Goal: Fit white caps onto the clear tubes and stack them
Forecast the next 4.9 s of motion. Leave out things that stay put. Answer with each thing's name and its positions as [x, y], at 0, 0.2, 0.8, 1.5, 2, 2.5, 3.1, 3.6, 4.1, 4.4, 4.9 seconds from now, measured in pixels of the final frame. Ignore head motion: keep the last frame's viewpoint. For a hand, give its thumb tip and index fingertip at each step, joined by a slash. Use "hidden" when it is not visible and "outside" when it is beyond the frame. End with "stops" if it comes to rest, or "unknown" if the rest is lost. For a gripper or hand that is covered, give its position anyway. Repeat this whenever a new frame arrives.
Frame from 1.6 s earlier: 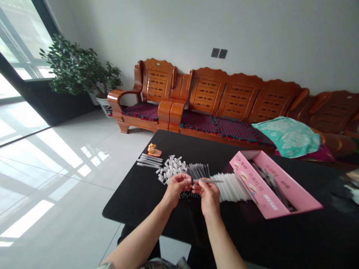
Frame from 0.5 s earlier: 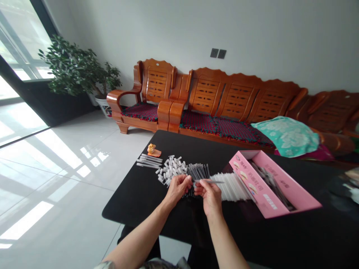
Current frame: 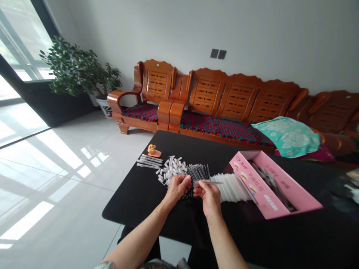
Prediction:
clear pen tube: [208, 183] [208, 183] [207, 183] [206, 183] [201, 184] [199, 185] [189, 187] [189, 186] [187, 185] [187, 185] [139, 164]
white pen cap: hidden hidden hidden hidden hidden hidden [174, 170] [180, 175] [180, 175] [180, 176] [154, 169]
left hand: [192, 177]/[191, 185] [195, 182]/[191, 183] [192, 179]/[191, 185] [177, 177]/[178, 177] [183, 180]/[184, 178] [183, 179]/[185, 175] [179, 167]/[179, 167] [182, 168]/[180, 174] [182, 169]/[180, 173] [182, 169]/[181, 172] [144, 157]/[143, 158]
right hand: [200, 180]/[201, 181] [200, 180]/[201, 182] [199, 181]/[200, 182] [201, 188]/[202, 190] [198, 189]/[198, 191] [197, 191]/[196, 191] [193, 193]/[190, 197] [192, 190]/[190, 193] [192, 186]/[189, 195] [192, 188]/[189, 195] [198, 191]/[192, 195]

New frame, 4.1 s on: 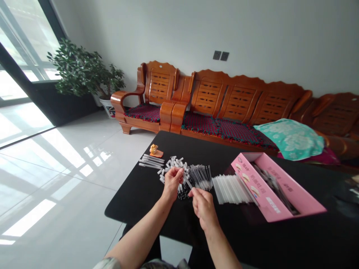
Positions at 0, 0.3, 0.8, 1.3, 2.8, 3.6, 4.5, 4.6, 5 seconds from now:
clear pen tube: [190, 185] [189, 185] [142, 164] [147, 166] [151, 167] stops
clear pen tube: hidden hidden hidden hidden [213, 189] [216, 189] [206, 183] stops
white pen cap: [182, 175] [183, 176] [156, 169] [140, 165] stops
thin pen refill: hidden hidden hidden hidden hidden [189, 165] [191, 179] [194, 180] [200, 183]
left hand: [184, 169]/[182, 174] [184, 169]/[183, 173] [147, 157]/[146, 158] [137, 164]/[137, 164] [185, 176]/[188, 176] [190, 169]/[191, 168] [187, 174]/[187, 175] [188, 176]/[188, 175] [195, 182]/[195, 177]
right hand: [194, 187]/[191, 196] [194, 188]/[190, 195] [199, 192]/[194, 195] [200, 195]/[195, 199] [212, 191]/[211, 196] [216, 190]/[217, 196] [205, 183]/[203, 183] stops

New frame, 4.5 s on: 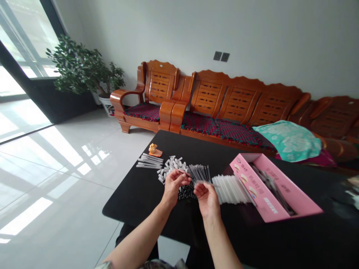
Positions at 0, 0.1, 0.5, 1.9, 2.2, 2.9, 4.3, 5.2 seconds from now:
clear pen tube: [204, 183] [204, 183] [203, 184] [209, 189] [209, 190] [208, 184] stops
thin pen refill: [190, 179] [192, 180] [198, 183] hidden hidden hidden hidden hidden
left hand: [186, 174]/[185, 174] [187, 175]/[187, 175] [193, 182]/[194, 177] [188, 188]/[189, 187] [189, 185]/[190, 185] [195, 185]/[193, 185] [192, 180]/[192, 189] [196, 185]/[192, 182]
right hand: [203, 183]/[202, 183] [203, 183]/[202, 183] [202, 184]/[203, 185] [209, 191]/[209, 189] [210, 191]/[209, 190] [204, 184]/[204, 184] stops

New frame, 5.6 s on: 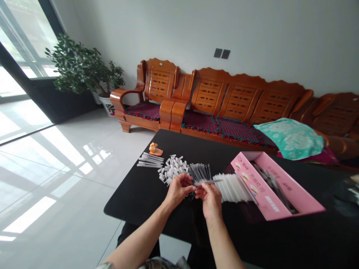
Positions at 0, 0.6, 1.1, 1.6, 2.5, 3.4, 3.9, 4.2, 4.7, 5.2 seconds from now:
clear pen tube: [209, 182] [208, 182] [212, 187] [208, 188] [189, 187] [188, 190] [186, 185] [186, 184] [149, 170] hidden
white pen cap: hidden hidden hidden hidden [170, 174] [180, 178] [179, 178] [180, 175] [147, 157] hidden
left hand: [197, 187]/[192, 181] [193, 179]/[192, 186] [175, 171]/[175, 171] [175, 185]/[176, 182] [174, 171]/[174, 172] [179, 173]/[181, 177] [180, 172]/[181, 176] [181, 173]/[183, 172] [150, 158]/[150, 154] unknown
right hand: [202, 182]/[203, 183] [202, 183]/[202, 184] [208, 189]/[208, 189] [206, 191]/[205, 191] [195, 195]/[195, 201] [189, 195]/[189, 198] [193, 186]/[191, 196] [192, 187]/[188, 194] [198, 194]/[196, 198] [199, 197]/[196, 201]

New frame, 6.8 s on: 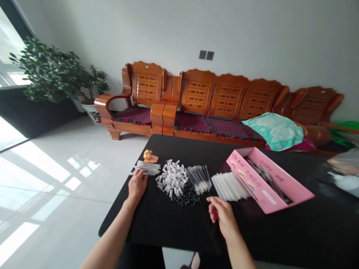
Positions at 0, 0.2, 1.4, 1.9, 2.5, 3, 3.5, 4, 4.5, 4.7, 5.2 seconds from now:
clear pen tube: hidden hidden [217, 187] [215, 185] [210, 192] [210, 192] [212, 195] [211, 189] stops
thin pen refill: hidden hidden hidden hidden hidden hidden [196, 175] [175, 184] [183, 189] [189, 190] hidden
left hand: [147, 175]/[148, 171] [148, 175]/[151, 171] [150, 178]/[151, 175] [150, 178]/[152, 176] [193, 180]/[192, 184] [199, 184]/[197, 185] [196, 178]/[197, 179] [174, 182]/[172, 181] [178, 186]/[176, 186] [182, 189]/[180, 187] [176, 184]/[177, 180]
right hand: [211, 197]/[208, 200] [209, 198]/[208, 200] [221, 196]/[220, 197] [218, 192]/[217, 194] [210, 194]/[209, 199] [210, 195]/[208, 199] [211, 195]/[210, 199] [210, 191]/[209, 189] [204, 190]/[205, 187] [202, 191]/[203, 188] [210, 190]/[211, 187]

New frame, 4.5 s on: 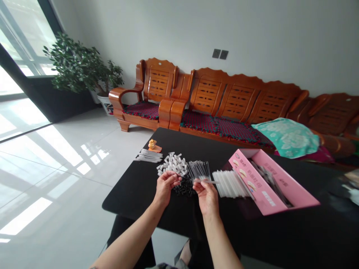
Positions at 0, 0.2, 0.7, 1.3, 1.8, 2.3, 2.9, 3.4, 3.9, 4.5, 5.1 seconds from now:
left hand: [177, 175]/[175, 175] [180, 177]/[179, 176] [176, 174]/[176, 170] [182, 179]/[183, 178] [187, 179]/[188, 175] [187, 179]/[186, 178] [187, 179]/[186, 179] [187, 179]/[186, 181] [186, 179]/[185, 181] [186, 180]/[185, 176] [185, 178]/[184, 181]

